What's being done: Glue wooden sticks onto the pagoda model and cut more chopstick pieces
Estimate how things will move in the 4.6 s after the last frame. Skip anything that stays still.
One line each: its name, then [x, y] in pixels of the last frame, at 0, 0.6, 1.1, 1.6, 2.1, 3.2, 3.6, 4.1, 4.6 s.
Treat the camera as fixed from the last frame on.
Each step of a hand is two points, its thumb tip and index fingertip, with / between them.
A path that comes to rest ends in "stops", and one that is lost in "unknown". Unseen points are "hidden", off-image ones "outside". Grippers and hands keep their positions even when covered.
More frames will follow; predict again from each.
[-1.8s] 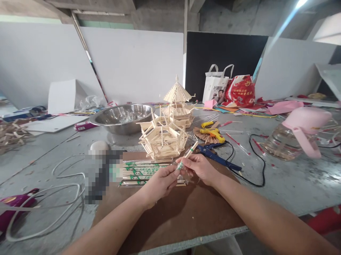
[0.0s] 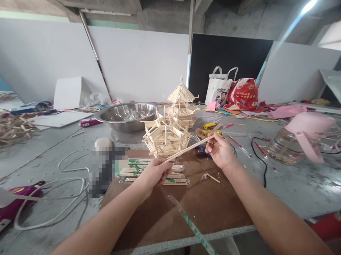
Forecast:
wooden chopstick: [189, 149] [190, 169] [186, 166] [187, 166] [184, 163] [170, 158] [169, 157] stops
wooden chopstick: [190, 150] [192, 171] [188, 167] [190, 164] [187, 168] [192, 160] stops
left hand: [171, 163]/[168, 173] [188, 180]/[187, 183] [188, 180]/[185, 187] [190, 184]/[186, 191] [188, 179]/[183, 185] [176, 166]/[176, 164] [174, 164]/[174, 162] [172, 164]/[169, 151] [172, 164]/[167, 150]
right hand: [215, 134]/[210, 136] [207, 139]/[201, 143] [191, 156]/[188, 157] [189, 158]/[192, 161] [186, 162]/[189, 166] [189, 155]/[186, 161] stops

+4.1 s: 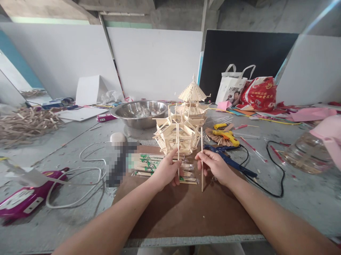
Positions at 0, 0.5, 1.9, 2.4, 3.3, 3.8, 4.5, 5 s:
wooden chopstick: [178, 154] [178, 153] [178, 152] [178, 152] [177, 140] [185, 139] [168, 135] [160, 131]
wooden chopstick: [202, 159] [204, 157] [202, 161] [203, 160] [215, 184] [212, 187] [207, 191] [207, 191]
bunch of wrapped chopsticks: [155, 167] [155, 167] [155, 167] [155, 167] [155, 167] [158, 168] [162, 179] [162, 179]
left hand: [183, 161]/[179, 148] [183, 161]/[178, 147] [181, 162]/[175, 145] [181, 162]/[175, 145] [179, 159]/[173, 138] [183, 164]/[181, 144] [171, 154]/[164, 136] [166, 150]/[159, 132]
right hand: [200, 154]/[196, 160] [202, 152]/[198, 159] [197, 161]/[192, 160] [198, 159]/[193, 158] [195, 172]/[197, 178] [188, 165]/[188, 167] [187, 166]/[181, 163] [188, 159]/[179, 151]

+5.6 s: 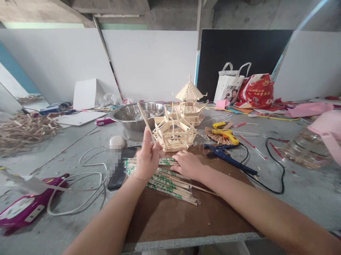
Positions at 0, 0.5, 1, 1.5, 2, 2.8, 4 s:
wooden chopstick: [147, 125] [146, 125] [139, 124] [164, 136] [174, 140] [178, 140] [194, 169]
bunch of wrapped chopsticks: [163, 181] [162, 180] [165, 160] [171, 160] stops
short cut stick pieces: hidden hidden [180, 180] [179, 184] [180, 181] [196, 148] [204, 146]
left hand: [158, 146]/[146, 129] [156, 146]/[143, 128] [154, 144]/[138, 127] [166, 152]/[161, 134] [173, 156]/[172, 139] [177, 160]/[176, 140] [194, 178]/[194, 157]
right hand: [172, 167]/[175, 163] [169, 185]/[173, 170] [182, 166]/[177, 163] [173, 182]/[178, 169] [189, 183]/[185, 188] [194, 144]/[197, 148] [202, 150]/[197, 155]

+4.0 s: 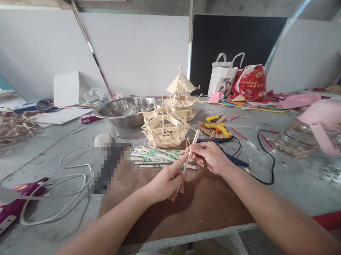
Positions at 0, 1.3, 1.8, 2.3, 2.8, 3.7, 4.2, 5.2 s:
wooden chopstick: [185, 166] [185, 166] [183, 171] [154, 147] [158, 146] stops
short cut stick pieces: [194, 142] [194, 143] [192, 142] [190, 147] [183, 140] [166, 130] stops
left hand: [184, 176]/[184, 154] [183, 179]/[185, 155] [191, 162]/[192, 156] [160, 136]/[158, 141] [163, 135]/[164, 138] stops
right hand: [192, 147]/[187, 152] [192, 147]/[189, 153] [189, 149]/[185, 153] [186, 151]/[184, 158] [180, 146]/[181, 154] [167, 136]/[164, 136] [165, 135]/[161, 135] [164, 136]/[162, 138]

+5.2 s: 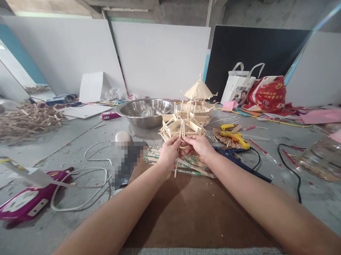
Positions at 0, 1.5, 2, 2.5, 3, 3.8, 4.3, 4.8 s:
short cut stick pieces: [184, 131] [184, 131] [184, 131] [187, 134] [205, 149] [205, 150] stops
right hand: [184, 139]/[182, 140] [184, 138]/[183, 140] [185, 139]/[183, 141] [187, 142]/[186, 145] [203, 159]/[202, 162] [203, 161]/[203, 164] [204, 161]/[203, 163] [211, 158]/[209, 159]

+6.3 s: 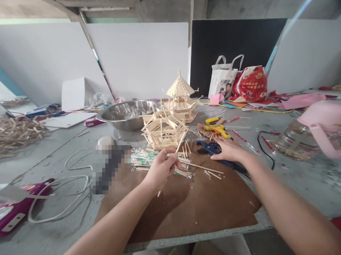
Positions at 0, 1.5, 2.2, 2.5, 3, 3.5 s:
wooden chopstick: [173, 161] [169, 161] [171, 160] [177, 164] stops
blue cutting pliers: [218, 152] [225, 139] [200, 151] [194, 159] [191, 163] [191, 163]
left hand: [179, 154]/[178, 155] [174, 155]/[170, 159] [177, 157]/[173, 162] [183, 161]/[178, 165] stops
right hand: [212, 157]/[213, 138] [226, 133]/[212, 128] [206, 160]/[197, 144] [200, 167]/[190, 152] [198, 171]/[189, 157] [199, 171]/[188, 156]

